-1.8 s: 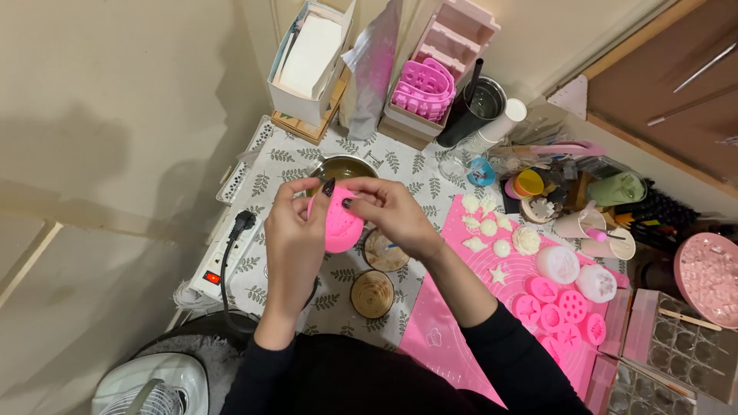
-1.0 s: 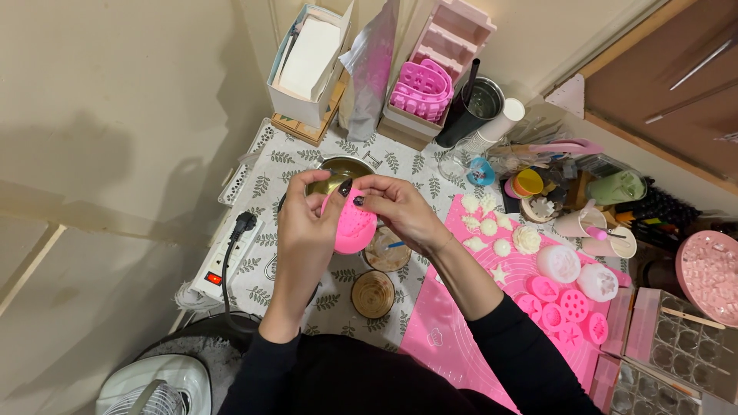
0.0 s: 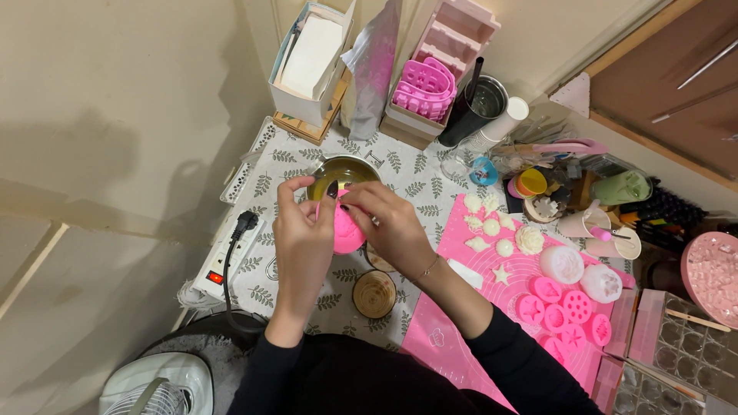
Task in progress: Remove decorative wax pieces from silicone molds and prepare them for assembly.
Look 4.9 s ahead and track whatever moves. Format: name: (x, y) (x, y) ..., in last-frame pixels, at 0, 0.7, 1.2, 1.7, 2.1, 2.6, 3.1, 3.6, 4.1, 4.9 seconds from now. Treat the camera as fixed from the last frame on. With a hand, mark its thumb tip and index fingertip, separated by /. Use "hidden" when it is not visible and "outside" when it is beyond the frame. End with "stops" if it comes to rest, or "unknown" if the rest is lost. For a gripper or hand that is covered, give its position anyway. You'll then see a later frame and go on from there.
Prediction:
round pink silicone mold: (345, 225) (339, 223) (334, 216) (334, 209) (349, 203) (360, 207) (362, 211) (369, 211) (372, 218) (383, 228)
left hand: (329, 196)/(313, 180) (326, 196)/(307, 181) (314, 192)/(300, 180) (315, 190)/(297, 179) (328, 194)/(326, 182) (335, 194)/(349, 182) (337, 197)/(353, 187) (343, 195)/(344, 178) (359, 195)/(361, 181) (373, 205)/(349, 176)
right hand: (347, 210)/(346, 200) (341, 212)/(344, 203) (364, 193)/(366, 186) (363, 192)/(356, 194) (371, 201)/(361, 179) (382, 204)/(382, 179) (383, 207)/(387, 180) (399, 205)/(381, 186) (396, 221)/(386, 181) (401, 231)/(392, 196)

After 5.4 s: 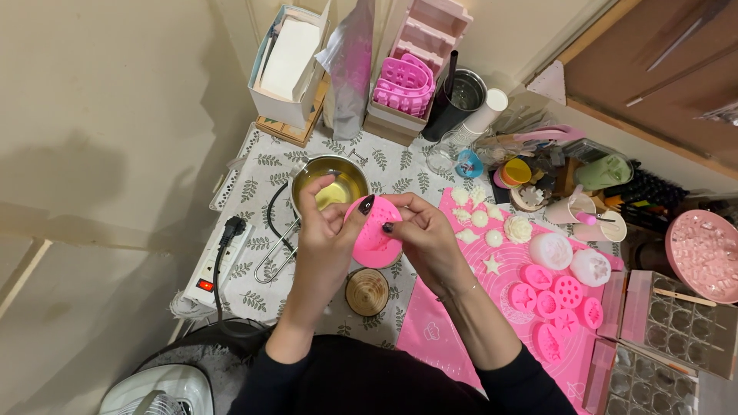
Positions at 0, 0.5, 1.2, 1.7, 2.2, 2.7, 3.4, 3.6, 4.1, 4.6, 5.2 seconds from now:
round pink silicone mold: (375, 232) (375, 228) (371, 226) (368, 229) (370, 228) (372, 226) (353, 210) (349, 209) (342, 209) (312, 205) (247, 228)
left hand: (360, 210)/(335, 179) (362, 211)/(340, 184) (358, 212)/(348, 193) (351, 214)/(338, 195) (356, 211)/(341, 191) (358, 212)/(340, 190) (334, 197)/(312, 181) (329, 201)/(307, 185) (326, 209)/(299, 192) (297, 207)/(265, 188) (229, 229)/(192, 221)
right hand: (391, 226)/(380, 203) (390, 220)/(376, 201) (384, 218)/(370, 200) (379, 222)/(363, 204) (382, 221)/(368, 201) (382, 218)/(367, 200) (362, 214)/(365, 195) (354, 212)/(356, 195) (348, 211)/(347, 196) (343, 194)/(348, 188) (337, 192)/(336, 184)

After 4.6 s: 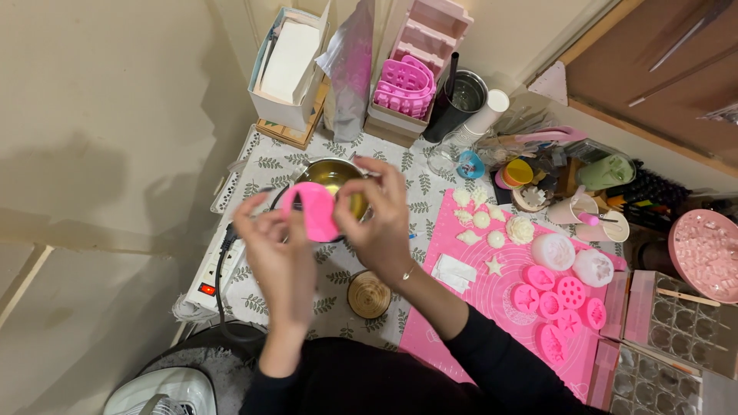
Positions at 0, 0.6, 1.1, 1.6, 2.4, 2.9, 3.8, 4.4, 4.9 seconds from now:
round pink silicone mold: (311, 212) (249, 234) (341, 241) (457, 311) (522, 350) (519, 339) (522, 338) (518, 343) (518, 343)
left hand: (297, 213)/(265, 194) (229, 235)/(192, 227) (314, 234)/(299, 203) (426, 287)/(425, 257) (479, 333)/(474, 317) (499, 337)/(494, 313) (472, 336)/(466, 305) (423, 290)/(422, 265) (276, 295)/(269, 267)
right hand: (343, 200)/(348, 193) (338, 195)/(337, 188) (411, 227)/(393, 211) (437, 326)/(473, 289) (502, 354)/(545, 344) (503, 345)/(529, 341) (497, 345)/(540, 333) (476, 285)/(477, 280) (328, 195)/(326, 186)

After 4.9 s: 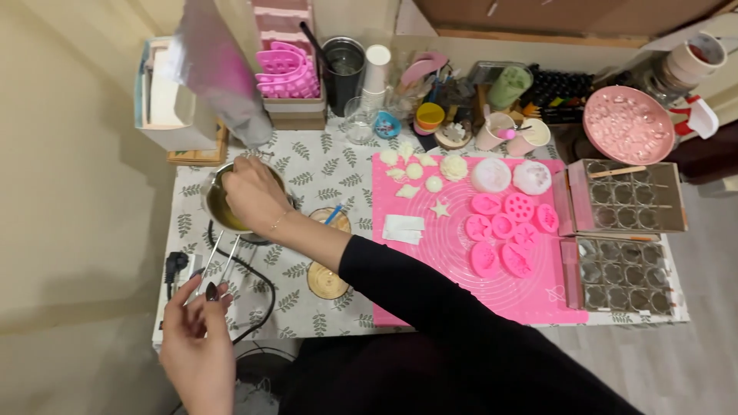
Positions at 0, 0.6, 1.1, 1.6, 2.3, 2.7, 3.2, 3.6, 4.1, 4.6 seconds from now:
small spiky wax shell: (395, 174) (395, 174) (395, 174) (395, 174) (403, 175) (432, 214) (418, 237) (410, 235) (390, 217) (382, 197)
left hand: (211, 303)/(196, 281) (222, 269)/(228, 260) (380, 240)/(375, 224) (401, 182)/(389, 154) (407, 182)/(401, 156) (438, 223)/(416, 193) (405, 238)/(388, 216) (401, 230)/(399, 220) (382, 211)/(377, 206) (376, 191)/(370, 190)
right hand: (235, 194)/(231, 187) (271, 171)/(268, 161) (431, 245)/(425, 240) (455, 246)/(451, 245) (474, 244)/(469, 240) (454, 218)/(434, 217) (436, 235)/(420, 229) (431, 227)/(421, 220) (413, 203)/(411, 181) (415, 197)/(418, 181)

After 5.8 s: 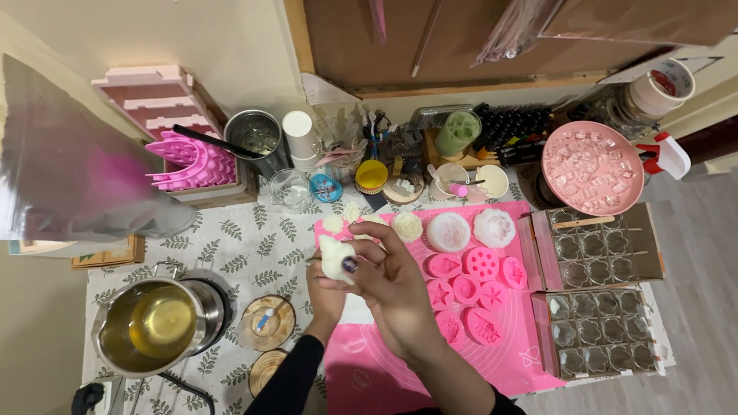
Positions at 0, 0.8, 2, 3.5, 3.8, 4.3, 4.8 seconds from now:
white wax conch shell: (337, 258) (270, 352) outside (411, 334) (449, 321) (435, 312) (376, 292)
left hand: (346, 262)/(344, 254) (187, 382)/(211, 306) outside (395, 335)/(409, 320) (438, 313)/(446, 309) (417, 298)/(429, 298) (350, 308)/(352, 300)
right hand: (353, 265)/(354, 226) (339, 378)/(270, 319) outside (431, 353)/(418, 335) (447, 346)/(458, 313) (440, 330)/(443, 303) (377, 311)/(378, 290)

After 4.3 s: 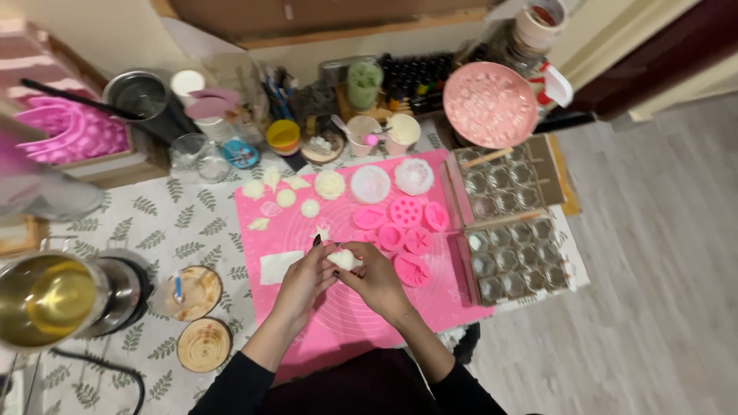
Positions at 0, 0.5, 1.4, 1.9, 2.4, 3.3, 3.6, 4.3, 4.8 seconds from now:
white wax conch shell: (344, 259) (286, 249) (285, 237) (284, 229) (284, 229) (284, 229) (284, 229) (284, 229) hidden
large white paper tissue: hidden hidden hidden hidden outside (41, 367) (214, 327) (303, 316) (228, 251)
left hand: (319, 245)/(337, 247) (255, 265)/(265, 260) (256, 270)/(253, 256) outside outside outside (69, 333)/(118, 304) (252, 337)/(252, 321) (158, 264)/(161, 254)
right hand: (341, 271)/(345, 247) (282, 263)/(285, 245) (289, 234)/(296, 223) (310, 239)/(310, 242) (269, 264)/(269, 252) (155, 279)/(141, 258) (296, 258)/(283, 243) (352, 292)/(337, 269) (294, 217)/(289, 210)

